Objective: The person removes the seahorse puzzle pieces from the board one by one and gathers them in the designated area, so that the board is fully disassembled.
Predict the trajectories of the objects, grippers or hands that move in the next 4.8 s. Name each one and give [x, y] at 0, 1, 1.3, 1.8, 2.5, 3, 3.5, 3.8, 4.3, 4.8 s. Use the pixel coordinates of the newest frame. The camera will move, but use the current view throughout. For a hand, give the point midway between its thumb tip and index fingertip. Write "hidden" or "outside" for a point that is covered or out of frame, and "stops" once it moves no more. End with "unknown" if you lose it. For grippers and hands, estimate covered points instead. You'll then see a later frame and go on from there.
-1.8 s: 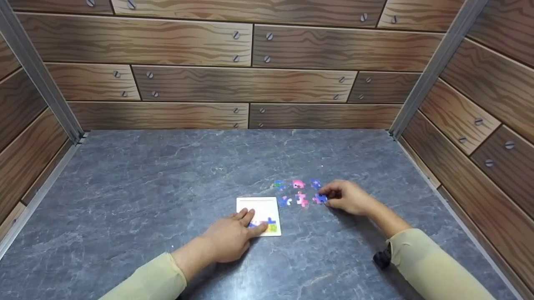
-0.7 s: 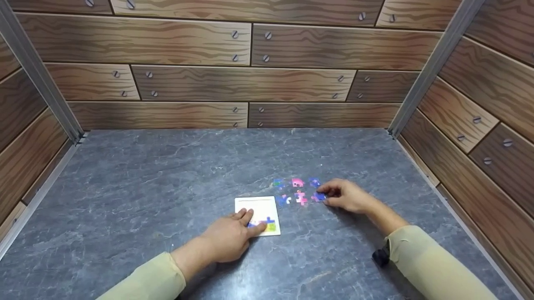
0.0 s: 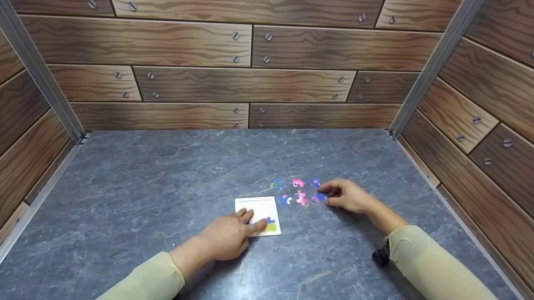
left hand: [266, 230] [253, 223] stops
right hand: [328, 199] [320, 197] [294, 202] [261, 219] [260, 224] stops

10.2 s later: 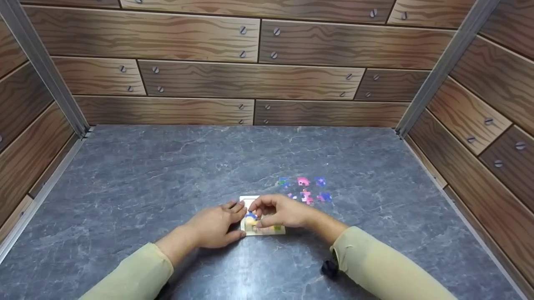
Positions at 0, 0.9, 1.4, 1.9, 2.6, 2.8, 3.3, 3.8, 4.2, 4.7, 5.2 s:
blue and yellow puzzle piece: [251, 219] [252, 211] [257, 206] [274, 196] [300, 185] [308, 184] [321, 184] [317, 191] [308, 201] [298, 214] [295, 218]
right hand: [262, 221] [263, 214] [267, 207] [282, 198] [308, 187] [316, 186] [329, 187] [325, 193] [317, 203] [307, 215] [303, 220]

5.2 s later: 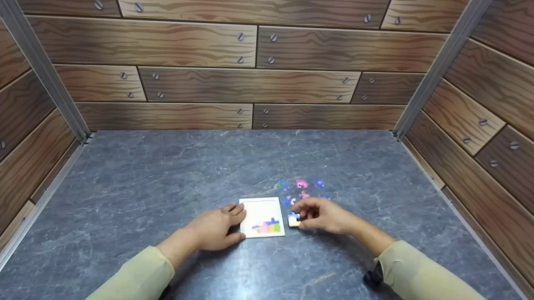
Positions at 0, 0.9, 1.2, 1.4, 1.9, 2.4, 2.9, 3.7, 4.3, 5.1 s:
right hand: [302, 222] [301, 218] [291, 215] [283, 217] [272, 222] [273, 227] stops

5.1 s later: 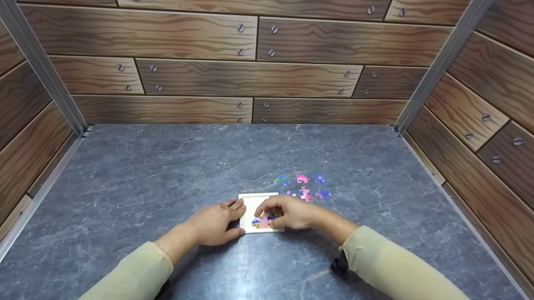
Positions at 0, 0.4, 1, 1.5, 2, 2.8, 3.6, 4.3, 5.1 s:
pink puzzle piece with blue tab: [262, 223] [262, 223] [261, 223] [261, 223] [265, 216] [302, 207] [312, 213] stops
right hand: [272, 223] [271, 223] [269, 223] [269, 225] [274, 217] [309, 209] [319, 216] stops

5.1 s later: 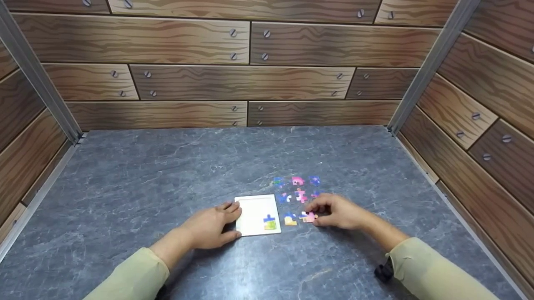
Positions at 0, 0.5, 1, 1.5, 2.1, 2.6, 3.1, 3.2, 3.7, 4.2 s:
right hand: [315, 220] [314, 218] [304, 214] [287, 219] [278, 224] stops

